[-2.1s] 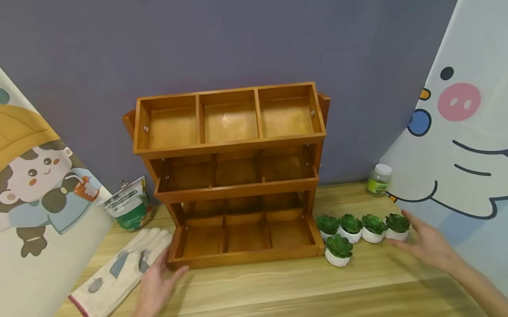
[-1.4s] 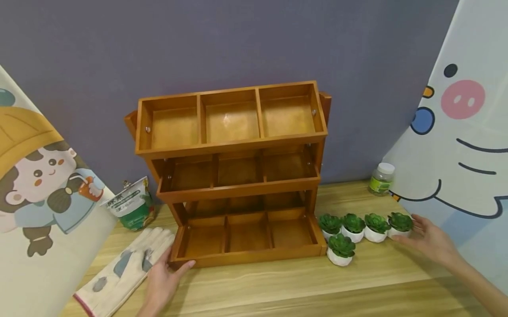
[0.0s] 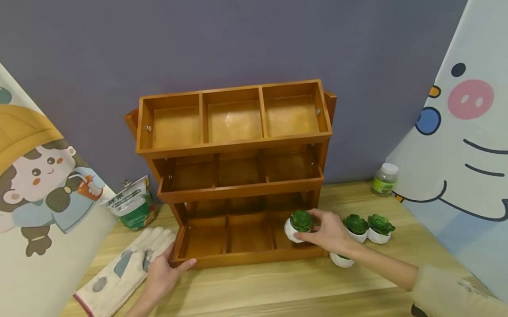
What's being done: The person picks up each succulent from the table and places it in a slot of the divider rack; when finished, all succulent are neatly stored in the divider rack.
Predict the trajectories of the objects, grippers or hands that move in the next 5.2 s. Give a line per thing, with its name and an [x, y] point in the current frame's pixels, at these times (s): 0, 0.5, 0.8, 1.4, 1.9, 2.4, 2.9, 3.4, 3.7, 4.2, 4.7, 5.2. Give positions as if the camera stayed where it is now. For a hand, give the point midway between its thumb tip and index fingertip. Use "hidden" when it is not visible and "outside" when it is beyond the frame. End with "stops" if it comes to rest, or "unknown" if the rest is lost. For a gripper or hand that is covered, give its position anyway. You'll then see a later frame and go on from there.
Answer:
succulent in white pot: [299, 226] [226, 234] [205, 235] [202, 238] stops
succulent in white pot: [379, 229] [379, 229] [379, 229] [379, 229] [379, 229] [379, 229] [379, 229] [379, 229] [379, 228] [384, 223] [360, 214] [298, 216]
right hand: [302, 227] [225, 237] [205, 239] [201, 246] [202, 247] [266, 246] [399, 210] [395, 233] [387, 231] [391, 227] [366, 214] [302, 219]

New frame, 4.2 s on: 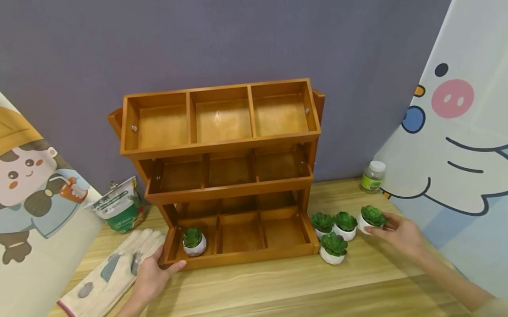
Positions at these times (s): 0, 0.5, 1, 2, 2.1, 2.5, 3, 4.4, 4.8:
succulent in white pot: [371, 220] [348, 211] [288, 215] [233, 231] [233, 233] [230, 237] stops
right hand: [378, 223] [354, 212] [292, 218] [233, 235] [233, 237] [230, 241] [230, 239] [369, 231] [353, 230]

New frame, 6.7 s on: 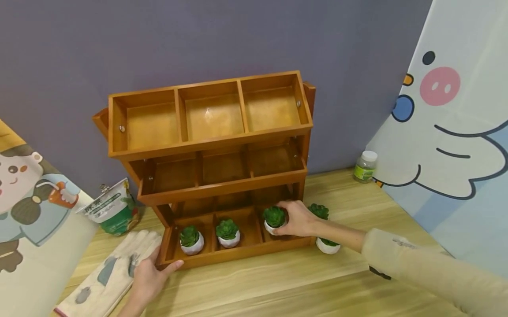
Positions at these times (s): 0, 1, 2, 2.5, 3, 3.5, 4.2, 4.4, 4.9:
succulent in white pot: [329, 246] [329, 246] [329, 246] [329, 239] [332, 235] [290, 206] [188, 188] [176, 183] [167, 175]
right hand: [274, 222] [273, 224] [345, 231] [336, 243] [340, 235] [295, 207] [189, 190] [177, 184] [168, 177]

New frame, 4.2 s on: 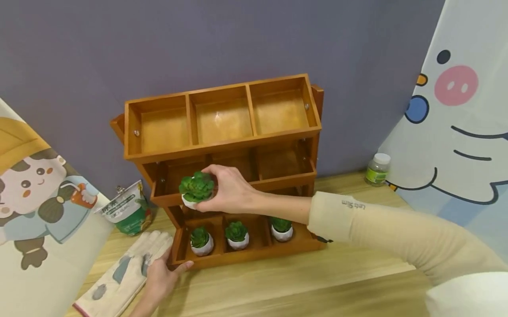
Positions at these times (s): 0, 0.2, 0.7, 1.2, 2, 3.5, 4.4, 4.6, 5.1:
succulent in white pot: [197, 189] [186, 185] [178, 176] [171, 176] [170, 181] stops
succulent in white pot: hidden hidden hidden hidden hidden [326, 220] [319, 208] [295, 197] [236, 171]
right hand: [198, 192] [186, 185] [179, 179] [173, 179] [174, 188] [336, 222] [324, 209] [297, 198] [239, 174]

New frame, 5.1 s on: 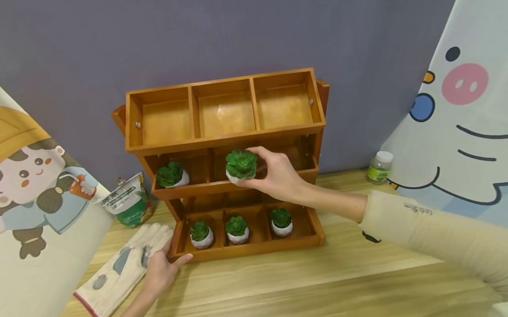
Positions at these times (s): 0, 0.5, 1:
succulent in white pot: [240, 166] [233, 162] [227, 163]
right hand: [243, 170] [235, 162] [229, 162]

